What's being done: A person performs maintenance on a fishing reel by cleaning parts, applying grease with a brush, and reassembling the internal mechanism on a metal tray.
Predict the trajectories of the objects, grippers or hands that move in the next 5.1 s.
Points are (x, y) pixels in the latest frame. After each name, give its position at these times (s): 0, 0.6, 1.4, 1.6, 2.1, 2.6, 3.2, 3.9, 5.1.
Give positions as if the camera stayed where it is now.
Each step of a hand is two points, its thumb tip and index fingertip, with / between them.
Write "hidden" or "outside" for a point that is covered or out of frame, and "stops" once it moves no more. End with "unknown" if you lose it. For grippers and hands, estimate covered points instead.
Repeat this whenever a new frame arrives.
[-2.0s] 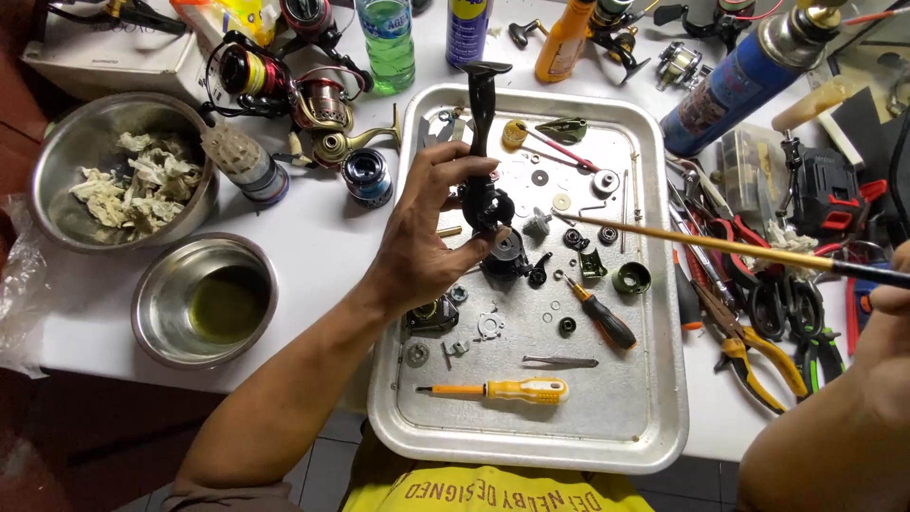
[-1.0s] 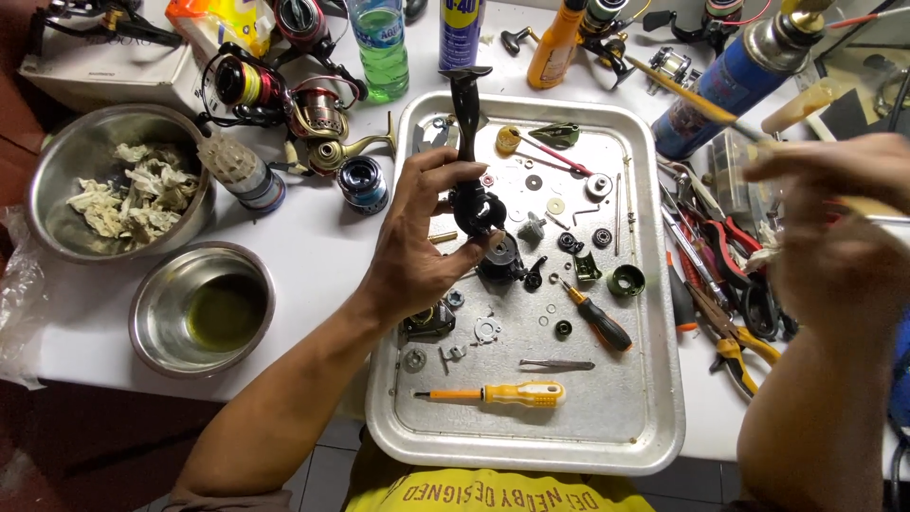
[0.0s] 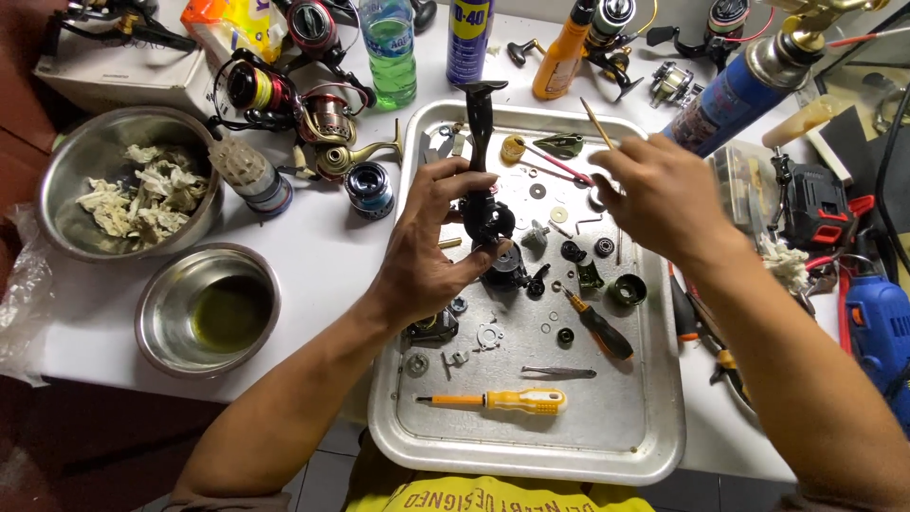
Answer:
black fishing reel body: (482, 199) (480, 187) (475, 186) (477, 187) (476, 188) (475, 189) (479, 191) (494, 208) (498, 209)
red-handled small brush: (557, 162) (557, 162) (541, 146) (540, 172) (544, 151) (547, 147) (583, 128) (561, 231) (559, 247)
left hand: (504, 248)/(487, 177) (504, 238)/(482, 170) (500, 238)/(476, 167) (500, 238)/(477, 167) (501, 238)/(478, 168) (499, 238)/(480, 168) (503, 245)/(485, 174) (517, 261)/(503, 186) (520, 261)/(507, 187)
right hand: (599, 179)/(594, 163) (474, 447)/(470, 439) (564, 156)/(569, 165) (563, 150)/(568, 154) (561, 153)/(568, 154) (561, 138)/(573, 147) (578, 142)/(590, 133) (543, 239)/(547, 225) (536, 246)/(546, 234)

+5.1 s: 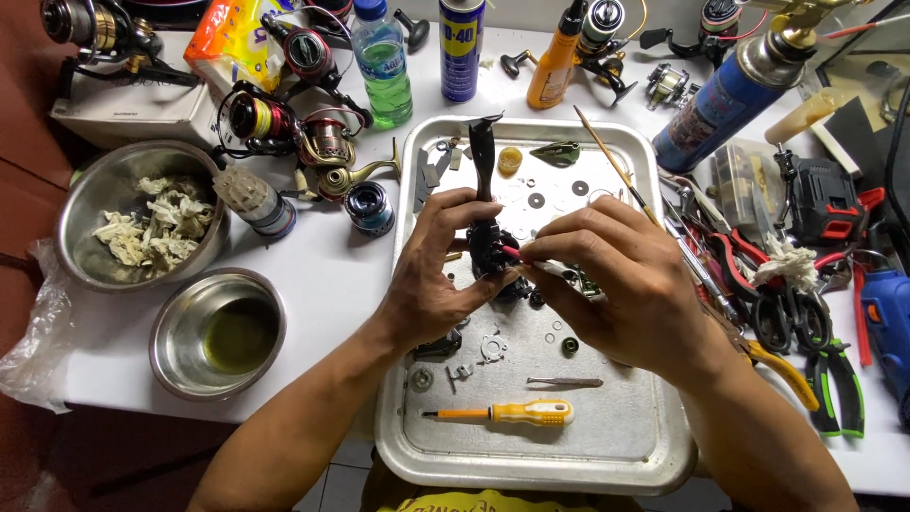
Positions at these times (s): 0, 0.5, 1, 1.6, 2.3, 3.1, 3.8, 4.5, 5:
right hand: (520, 266)/(528, 254) (519, 278)/(530, 261) (516, 284)/(534, 266) (518, 291)/(534, 269) (515, 279)/(555, 275) (516, 276)/(522, 255) (521, 278)/(514, 255) (514, 284)/(521, 262) (524, 278)/(508, 253)

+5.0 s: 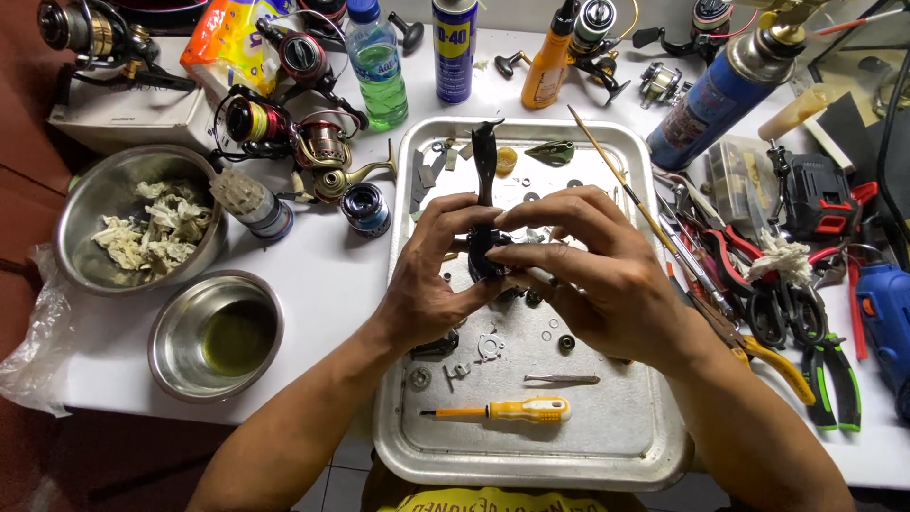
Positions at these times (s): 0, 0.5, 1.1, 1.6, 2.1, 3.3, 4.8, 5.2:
black fishing reel body: (485, 232) (489, 236) (482, 232) (484, 235) (482, 236) (486, 241) (505, 250) (451, 189)
red-handled small brush: (540, 276) (535, 283) (535, 279) (527, 290) (533, 286) (541, 287) (762, 243) (736, 249)
tiny metal bearing: hidden hidden hidden hidden hidden hidden (659, 265) (635, 273)
left hand: (508, 283)/(492, 213) (508, 287)/(496, 218) (505, 283)/(490, 213) (505, 288)/(489, 217) (507, 288)/(488, 217) (508, 287)/(496, 219) (508, 306)/(509, 238) (457, 237)/(440, 186)
right hand: (515, 275)/(498, 251) (507, 285)/(514, 261) (516, 280)/(502, 253) (510, 294)/(506, 263) (513, 291)/(502, 261) (505, 291)/(519, 268) (772, 245)/(754, 239) (742, 249)/(724, 244)

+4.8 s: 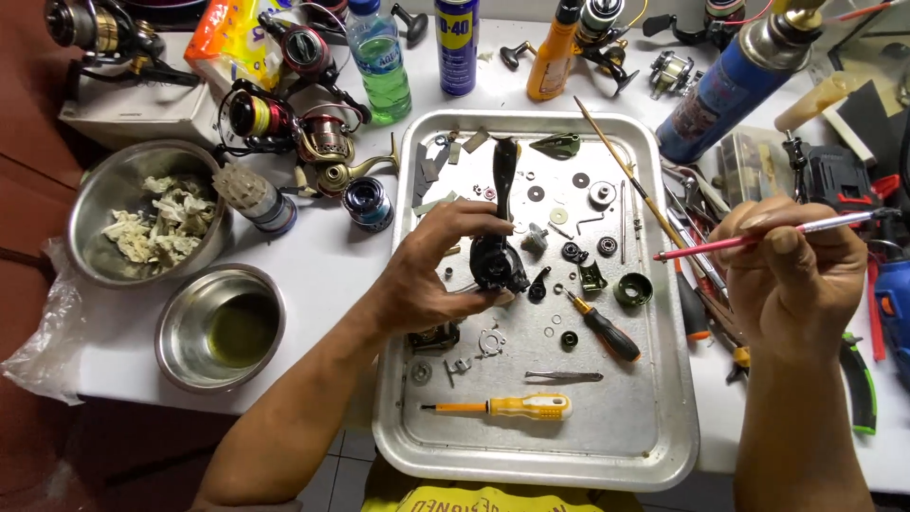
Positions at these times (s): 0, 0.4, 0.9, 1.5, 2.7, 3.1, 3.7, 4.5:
black fishing reel body: (498, 242) (441, 179) (427, 178) (425, 208) (417, 179) (426, 176) stops
red-handled small brush: (768, 235) (740, 241) (724, 242) (713, 243) (694, 247) (680, 250) (624, 278) (610, 288)
tiny metal bearing: (660, 257) (635, 266) (619, 267) (610, 267) (597, 272) (588, 275) (537, 298) (526, 297)
left hand: (504, 299)/(505, 229) (450, 229)/(434, 177) (449, 219)/(424, 152) (439, 253)/(444, 189) (445, 213)/(420, 156) (443, 207)/(420, 159) (541, 312)/(538, 286) (534, 307)/(536, 294)
right hand: (778, 237)/(760, 230) (746, 241)/(728, 236) (721, 249)/(711, 242) (704, 251)/(694, 237) (684, 257)/(677, 243) (673, 255)/(666, 247) (619, 283)/(606, 274) (589, 292)/(590, 287)

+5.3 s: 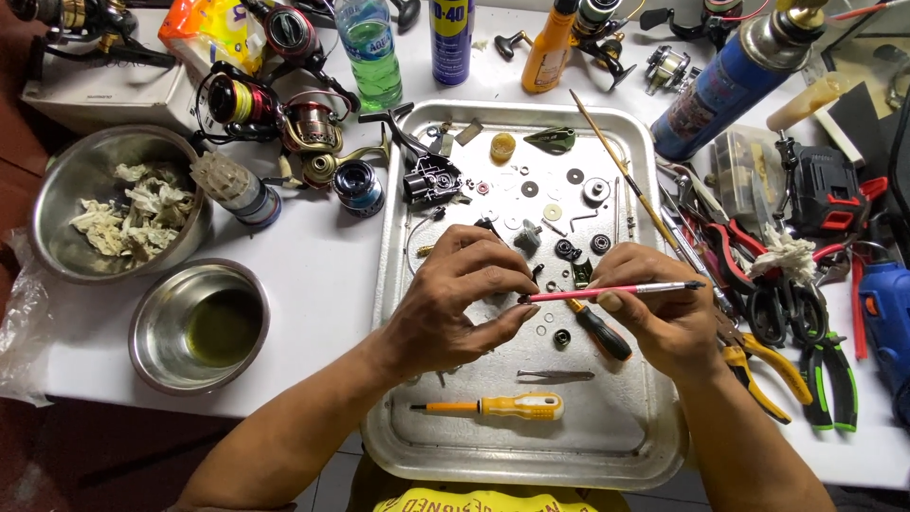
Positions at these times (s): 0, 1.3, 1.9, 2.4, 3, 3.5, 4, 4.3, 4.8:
red-handled small brush: (611, 290) (614, 287) (609, 278) (536, 317) (532, 320) (529, 336) stops
tiny metal bearing: (523, 299) (525, 298) (479, 255) (432, 211) (455, 215) (463, 225) (472, 231) (453, 209) hidden
left hand: (533, 309)/(537, 294) (531, 307)/(537, 293) (489, 266)/(493, 249) (442, 227)/(446, 206) (465, 221)/(464, 200) (470, 232)/(473, 215) (469, 235)/(474, 223) (450, 217)/(452, 204) (448, 225)/(441, 219)
right hand: (597, 293)/(597, 288) (597, 293)/(599, 284) (620, 281)/(620, 269) (555, 335)/(549, 322) (536, 334)/(535, 322) (538, 350)/(543, 338) stops

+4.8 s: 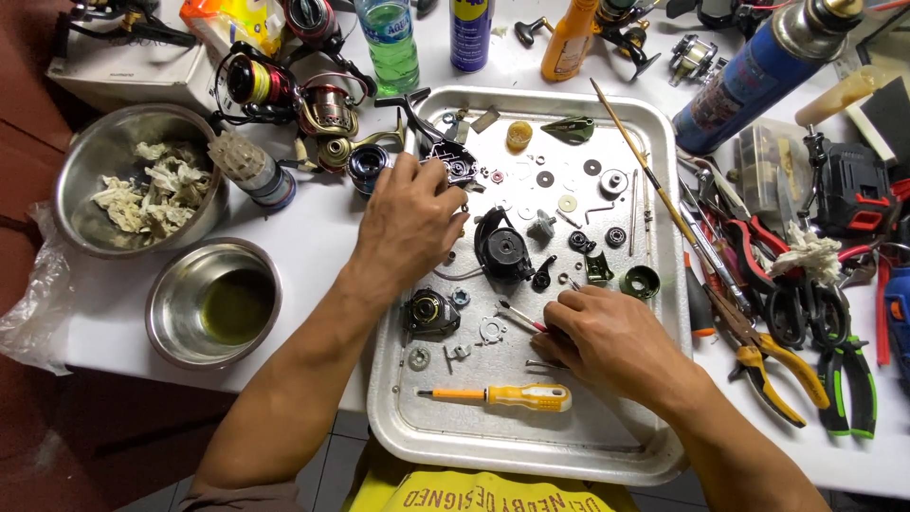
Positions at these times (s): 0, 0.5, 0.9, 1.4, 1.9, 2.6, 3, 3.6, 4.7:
crumpled white tissue: (809, 256) (809, 256) (809, 256) (809, 256) (809, 256) (809, 256) (846, 218) (567, 244) (523, 226)
left hand: (461, 212)/(454, 206) (462, 223)/(446, 216) (461, 222)/(447, 215) (462, 223)/(451, 213) (408, 175)/(503, 205) (377, 159)/(514, 200) (460, 198)/(538, 218) (562, 249)/(546, 266) (524, 243)/(532, 259)
right hand: (547, 339)/(554, 332) (548, 337)/(550, 328) (548, 337)/(548, 327) (547, 336)/(550, 327) (548, 336)/(552, 328) (775, 253)/(823, 215) (861, 217)/(876, 207) (575, 248)/(577, 232) (552, 248)/(536, 231)

